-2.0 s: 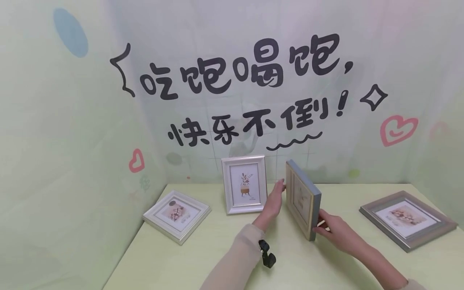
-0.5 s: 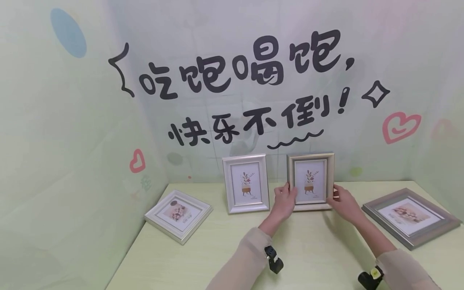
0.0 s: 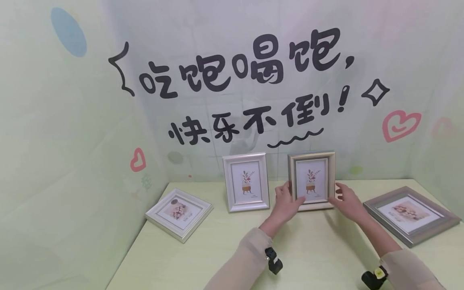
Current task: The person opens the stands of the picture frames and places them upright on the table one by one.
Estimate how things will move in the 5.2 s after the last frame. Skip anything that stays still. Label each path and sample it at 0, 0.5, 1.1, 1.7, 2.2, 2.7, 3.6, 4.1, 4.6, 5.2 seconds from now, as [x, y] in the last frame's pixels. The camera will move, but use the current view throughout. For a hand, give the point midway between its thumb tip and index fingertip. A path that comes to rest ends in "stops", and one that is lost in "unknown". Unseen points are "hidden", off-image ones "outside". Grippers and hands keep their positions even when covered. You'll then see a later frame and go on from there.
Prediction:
white picture frame with pink flower photo: [179, 213] [179, 213] [179, 213] [179, 213] [179, 212] [188, 214] [190, 216] [187, 206] [191, 204] [193, 204]
left hand: [289, 188] [282, 187] [250, 194] [196, 215] [170, 229] [165, 228] [163, 237] [164, 232] [165, 229] [170, 226]
right hand: [327, 190] [323, 196] [280, 204] [217, 216] [201, 210] [204, 217] [208, 226] [208, 220] [210, 219] [213, 217]

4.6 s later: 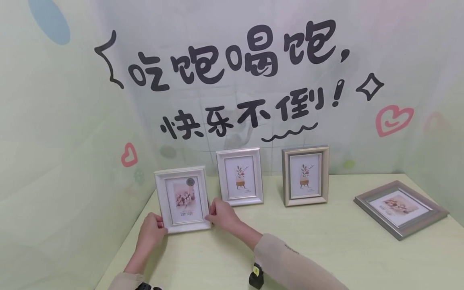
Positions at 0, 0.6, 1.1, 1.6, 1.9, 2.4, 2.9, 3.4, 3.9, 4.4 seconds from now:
white picture frame with pink flower photo: [183, 200] [186, 200] [186, 201] [183, 202] [184, 202] [184, 204] [183, 206] [184, 211] [182, 215] [175, 221]
left hand: [158, 225] [162, 222] [159, 211] [182, 186] [189, 187] [193, 189] [191, 190] [190, 194] [184, 200] [170, 210]
right hand: [203, 215] [206, 213] [206, 212] [208, 214] [208, 215] [207, 219] [210, 222] [199, 210] [185, 213] [174, 214]

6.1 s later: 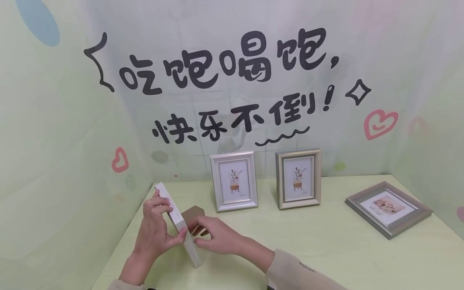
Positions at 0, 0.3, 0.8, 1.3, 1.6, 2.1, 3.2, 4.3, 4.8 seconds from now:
white picture frame with pink flower photo: [178, 224] [178, 224] [179, 221] [179, 218] [179, 216] [176, 214] [177, 196] stops
left hand: [170, 216] [170, 216] [166, 210] [152, 203] [154, 206] [148, 209] [147, 197] [165, 183] [203, 182]
right hand: [184, 235] [186, 244] [189, 240] [192, 236] [197, 231] [199, 231] [192, 209] [220, 195] [248, 191]

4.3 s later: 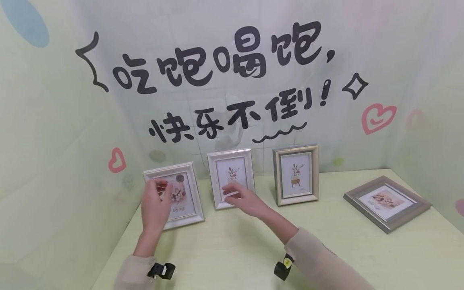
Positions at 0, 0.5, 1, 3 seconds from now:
left hand: [161, 183] [199, 181] [235, 185] [344, 202]
right hand: [217, 193] [246, 189] [273, 193] [400, 218]

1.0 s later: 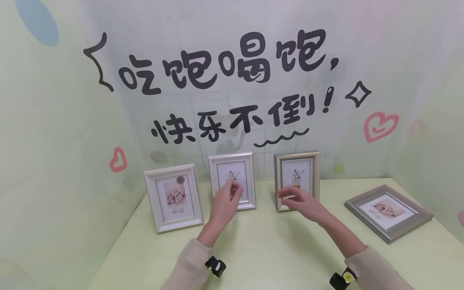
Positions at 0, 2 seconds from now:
left hand: [236, 188] [345, 209]
right hand: [274, 197] [401, 227]

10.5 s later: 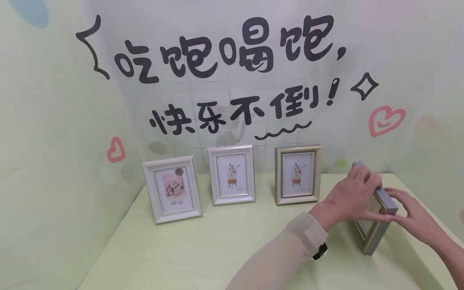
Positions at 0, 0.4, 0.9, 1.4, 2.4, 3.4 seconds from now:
grey picture frame with pink flower photo: [372, 212] [374, 213] [372, 206] [374, 202] [367, 181] [361, 179]
left hand: [375, 204] [376, 204] [377, 194] [344, 180] [343, 182] [308, 156]
right hand: [374, 204] [381, 221] [377, 225] [388, 218] [377, 178] [365, 154]

